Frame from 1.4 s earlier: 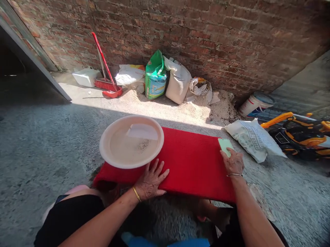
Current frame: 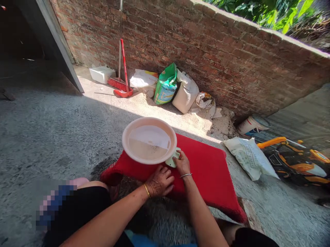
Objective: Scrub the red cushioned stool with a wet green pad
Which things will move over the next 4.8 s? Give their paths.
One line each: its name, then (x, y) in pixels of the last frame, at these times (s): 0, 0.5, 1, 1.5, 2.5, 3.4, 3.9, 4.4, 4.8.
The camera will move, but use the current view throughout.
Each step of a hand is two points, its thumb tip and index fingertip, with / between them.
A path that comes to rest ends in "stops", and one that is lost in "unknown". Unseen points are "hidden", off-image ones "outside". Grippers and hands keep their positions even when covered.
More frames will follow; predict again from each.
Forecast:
light green scrub pad: (174, 158) (176, 156) (234, 178) (190, 141) (235, 160) (206, 154) (236, 175) (214, 173) (213, 171)
right hand: (174, 156)/(174, 150) (178, 157)/(178, 153) (237, 177)/(237, 177) (193, 143)/(193, 140) (236, 157)/(232, 157) (211, 155)/(212, 151) (239, 179)/(240, 177) (220, 174)/(220, 172) (210, 177)/(213, 172)

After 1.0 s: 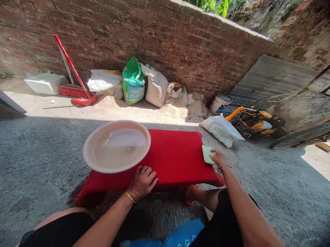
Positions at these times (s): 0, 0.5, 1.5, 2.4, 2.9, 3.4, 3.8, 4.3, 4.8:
light green scrub pad: (208, 154) (165, 134) (207, 138) (183, 141) (210, 151) (192, 156) (191, 154) (170, 156) (203, 162)
right hand: (211, 152)/(211, 152) (168, 134)/(168, 132) (206, 136)/(204, 137) (187, 140)/(187, 137) (212, 153)/(213, 151) (196, 155)/(197, 153) (189, 161)/(191, 155) (168, 163)/(171, 156) (199, 164)/(201, 163)

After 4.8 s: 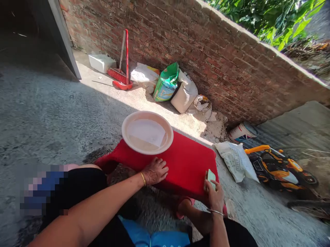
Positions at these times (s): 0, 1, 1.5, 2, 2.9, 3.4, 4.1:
light green scrub pad: (211, 179) (176, 159) (173, 163) (170, 167) (159, 164) (162, 165) (162, 164)
left hand: (167, 173)/(165, 171) (149, 174)/(152, 172) (148, 172)/(152, 171) (142, 162)/(143, 161) (138, 167)/(141, 159) (114, 135)/(113, 134) unknown
right hand: (207, 179)/(209, 179) (175, 160)/(177, 158) (172, 165)/(175, 161) (169, 169)/(173, 165) (160, 165)/(164, 162) (159, 167)/(164, 162) (159, 167)/(164, 163)

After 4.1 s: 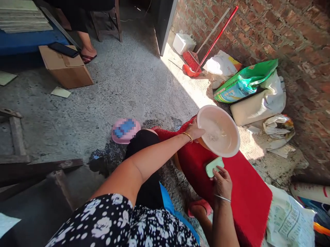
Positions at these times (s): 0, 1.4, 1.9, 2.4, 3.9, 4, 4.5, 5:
light green scrub pad: (214, 167) (213, 162) (213, 162) (213, 162) (204, 156) (220, 171) (221, 171) (271, 235)
pale pink plastic basin: hidden hidden (219, 126) (221, 128) (221, 128) (221, 128) (225, 130) (226, 131)
red cushioned stool: (219, 173) hidden hidden (223, 166) stops

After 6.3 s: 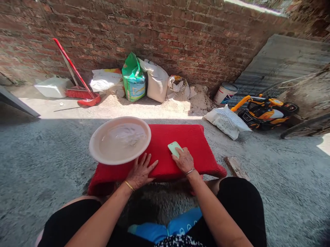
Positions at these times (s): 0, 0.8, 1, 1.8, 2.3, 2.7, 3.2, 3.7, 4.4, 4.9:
light green scrub pad: (175, 149) (159, 145) (160, 145) (175, 141) (182, 138) (209, 139) (159, 136) (208, 137) (160, 126) (206, 130)
right hand: (174, 155)/(176, 148) (158, 151)/(161, 144) (159, 150)/(162, 144) (173, 146)/(177, 140) (179, 142)/(183, 137) (204, 142)/(210, 140) (158, 141)/(161, 135) (204, 139)/(209, 137) (157, 130)/(161, 126) (202, 130)/(207, 131)

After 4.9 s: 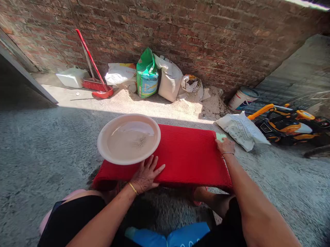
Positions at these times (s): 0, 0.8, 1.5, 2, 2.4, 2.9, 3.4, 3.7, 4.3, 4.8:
light green scrub pad: (221, 138) (166, 141) (162, 146) (165, 146) (174, 148) (162, 154) (194, 156) (196, 159) (198, 169) (229, 164)
right hand: (216, 138)/(222, 139) (163, 147)/(168, 141) (160, 145)/(161, 143) (165, 146)/(166, 144) (175, 148)/(176, 145) (163, 153)/(164, 151) (195, 157)/(196, 155) (197, 158)/(197, 157) (199, 167)/(199, 163) (230, 164)/(229, 161)

